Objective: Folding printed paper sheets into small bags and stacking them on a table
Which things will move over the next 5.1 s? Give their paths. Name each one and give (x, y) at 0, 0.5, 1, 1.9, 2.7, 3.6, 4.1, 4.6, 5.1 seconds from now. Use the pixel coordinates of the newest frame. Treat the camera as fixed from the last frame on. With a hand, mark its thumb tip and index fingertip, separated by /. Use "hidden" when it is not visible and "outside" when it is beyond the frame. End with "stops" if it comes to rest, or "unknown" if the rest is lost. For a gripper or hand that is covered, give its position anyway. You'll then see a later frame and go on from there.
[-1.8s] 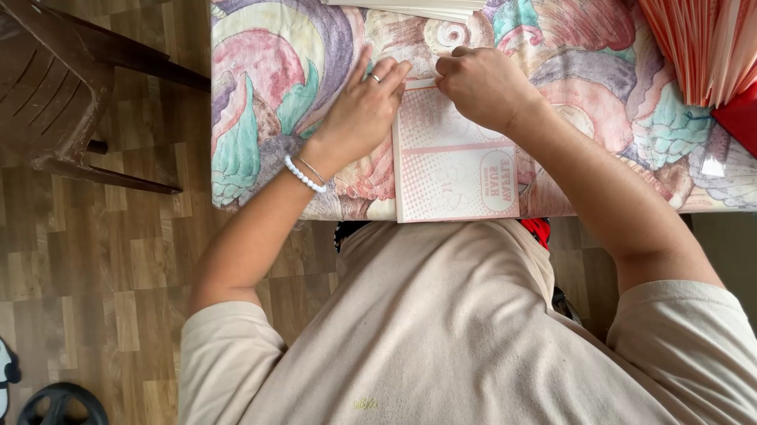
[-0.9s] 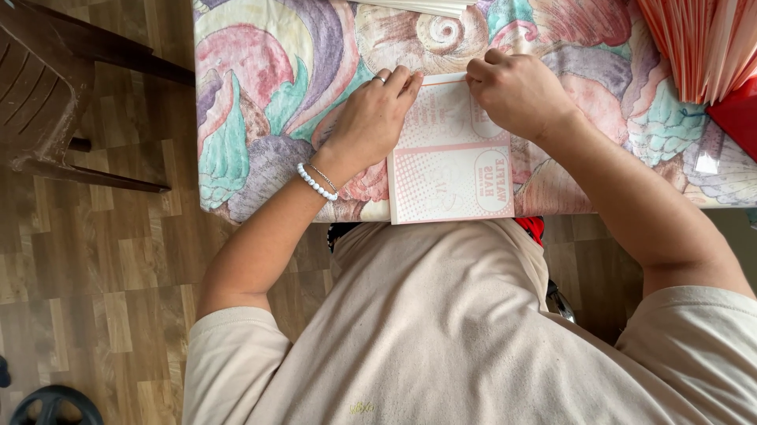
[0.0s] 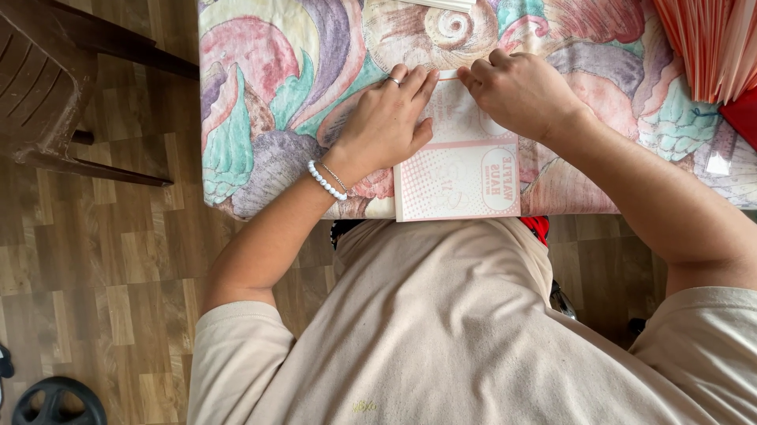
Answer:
orange-printed paper bag with folded edges: (455, 144) (455, 144) (453, 147) (478, 131) (503, 136) (490, 191) (485, 146) (509, 170) (492, 180)
left hand: (431, 120)/(433, 72) (433, 109)/(441, 72) (413, 67)/(430, 68) (431, 97)/(389, 16) (408, 140)/(412, 128) (401, 134)/(403, 139) (408, 102)/(416, 28) (447, 156)/(446, 138) (438, 149)/(414, 86)
right hand: (478, 83)/(463, 70) (505, 86)/(490, 67) (536, 71)/(531, 46) (509, 122)/(520, 113) (555, 141)/(579, 102) (616, 201)/(630, 168) (485, 133)/(514, 39) (538, 146)/(587, 65) (539, 147)/(567, 98)

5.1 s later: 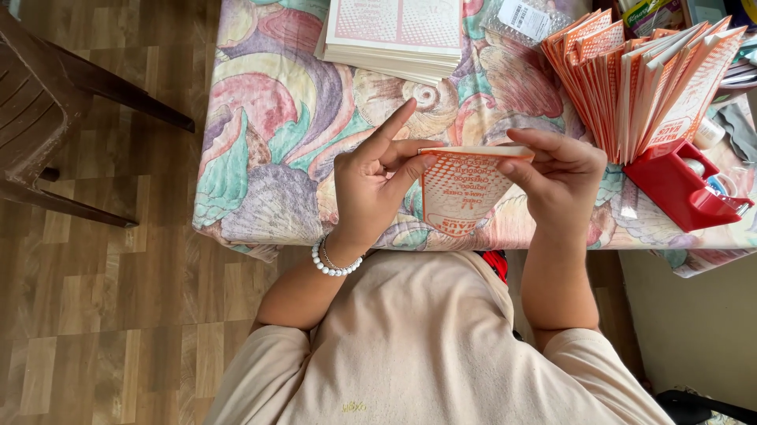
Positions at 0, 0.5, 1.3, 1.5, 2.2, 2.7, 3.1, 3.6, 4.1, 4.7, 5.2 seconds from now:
orange-printed paper bag with folded edges: (466, 187) (459, 188) (460, 199) (456, 163) (431, 149) (427, 150) stops
left hand: (427, 152)/(413, 102) (431, 157)/(417, 101) (426, 151)/(429, 142) (413, 121)/(414, 113) (377, 164)/(376, 159) (390, 176)/(396, 150) (392, 181)/(398, 149) stops
right hand: (499, 168)/(517, 133) (500, 165)/(512, 141) (496, 151)/(511, 139) (470, 115)/(518, 67) (417, 176)/(420, 180) (430, 178)/(429, 178) (430, 178)/(431, 182) (410, 159)/(402, 133) (456, 133)/(449, 124) (447, 179)/(446, 184) (412, 145)/(410, 130)

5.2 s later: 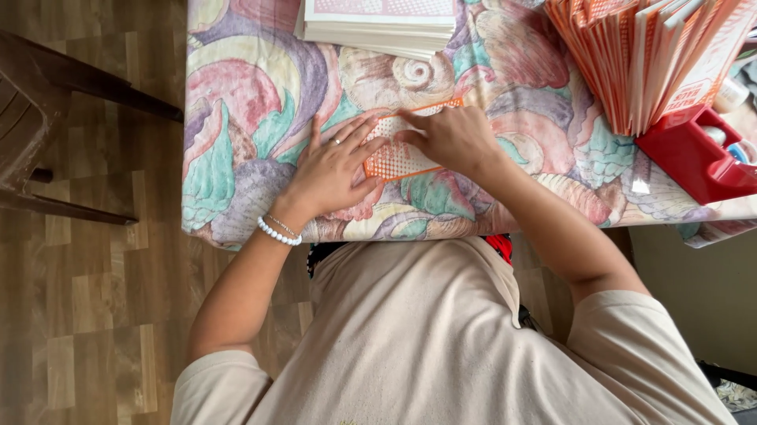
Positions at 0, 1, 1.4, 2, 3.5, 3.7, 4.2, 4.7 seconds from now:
orange-printed paper bag with folded edges: (414, 141) outside (721, 51) hidden hidden hidden hidden hidden
left hand: (381, 181)/(384, 142) (310, 148)/(293, 124) (314, 145)/(299, 125) (319, 82)/(299, 54) (379, 32)/(382, 16) (383, 17)/(376, 17) (371, 7)/(371, 4) outside
right hand: (402, 136)/(400, 118) outside outside (385, 29)/(378, 29) outside outside (402, 10)/outside outside

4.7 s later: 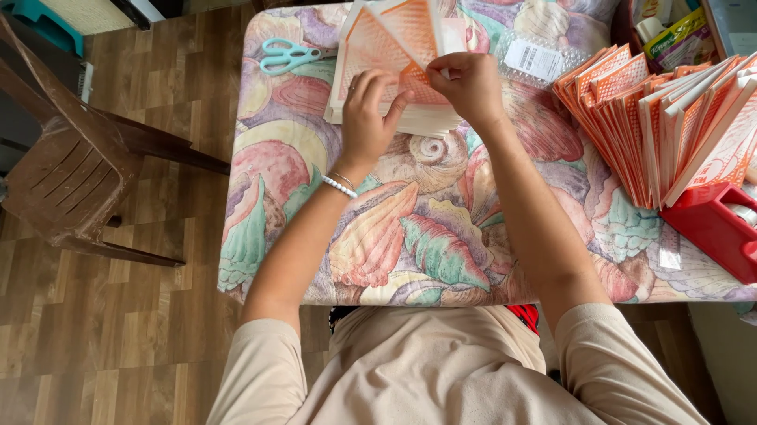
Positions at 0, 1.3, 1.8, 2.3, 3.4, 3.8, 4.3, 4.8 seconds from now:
bunch of printed paper sheets: (393, 53) (449, 169) (429, 184) (432, 184) (435, 190) (436, 187) (455, 202) (434, 199)
left hand: (411, 96)/(398, 80) (399, 185)/(391, 183) (380, 181)/(368, 170) (377, 192)/(371, 182) (372, 192)/(370, 181) (370, 190)/(371, 182) (406, 185)/(417, 182) (379, 194)/(333, 140)
right hand: (431, 70)/(425, 70) (465, 188)/(508, 136) (468, 180)/(502, 145) (465, 189)/(492, 166) (486, 192)/(497, 173) (487, 192)/(498, 172) (452, 214)/(560, 150) (480, 192)/(490, 184)

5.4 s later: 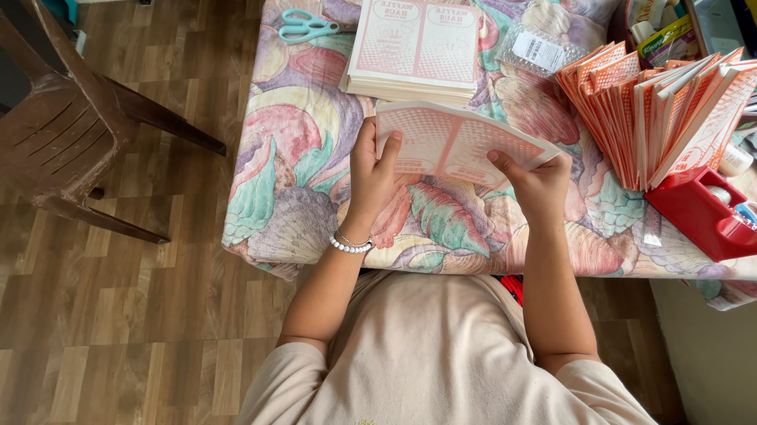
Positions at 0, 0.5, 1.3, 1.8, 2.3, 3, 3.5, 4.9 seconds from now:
bunch of printed paper sheets: (452, 143) (450, 138) (453, 140) (449, 141) (463, 207) (455, 198) stops
left hand: (396, 132)/(396, 128) (389, 134)/(394, 132) (389, 129)/(388, 141) (389, 130)/(391, 144) (403, 170)/(399, 130) (400, 156)/(407, 153) (398, 155)/(405, 152) (405, 154)/(407, 160)
right hand: (485, 153)/(500, 145) (477, 155)/(496, 141) (504, 143)/(600, 88) (472, 100)/(471, 92) (477, 146)/(475, 144) (467, 146)/(464, 143) (489, 147)/(487, 146) (486, 153)/(449, 147)

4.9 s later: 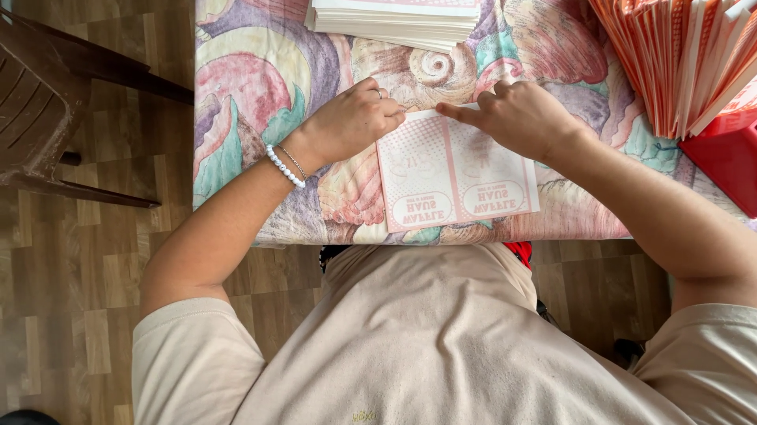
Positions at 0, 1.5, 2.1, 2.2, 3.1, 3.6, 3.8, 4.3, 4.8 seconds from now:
left hand: (391, 116)/(393, 122) (383, 114)/(394, 100) (416, 139)/(437, 102) (420, 137)/(436, 102) (425, 131)/(444, 106) (428, 136)/(460, 106) (430, 133)/(461, 104) (435, 123)/(457, 104) (459, 116)/(461, 97)
right hand: (490, 110)/(444, 104) (483, 112)/(427, 102) (489, 112)/(465, 101) (489, 109)/(477, 101) (491, 106)/(479, 106) (507, 102)/(516, 115) (508, 101)/(518, 114) (566, 92)/(528, 91) (568, 136)/(566, 100)

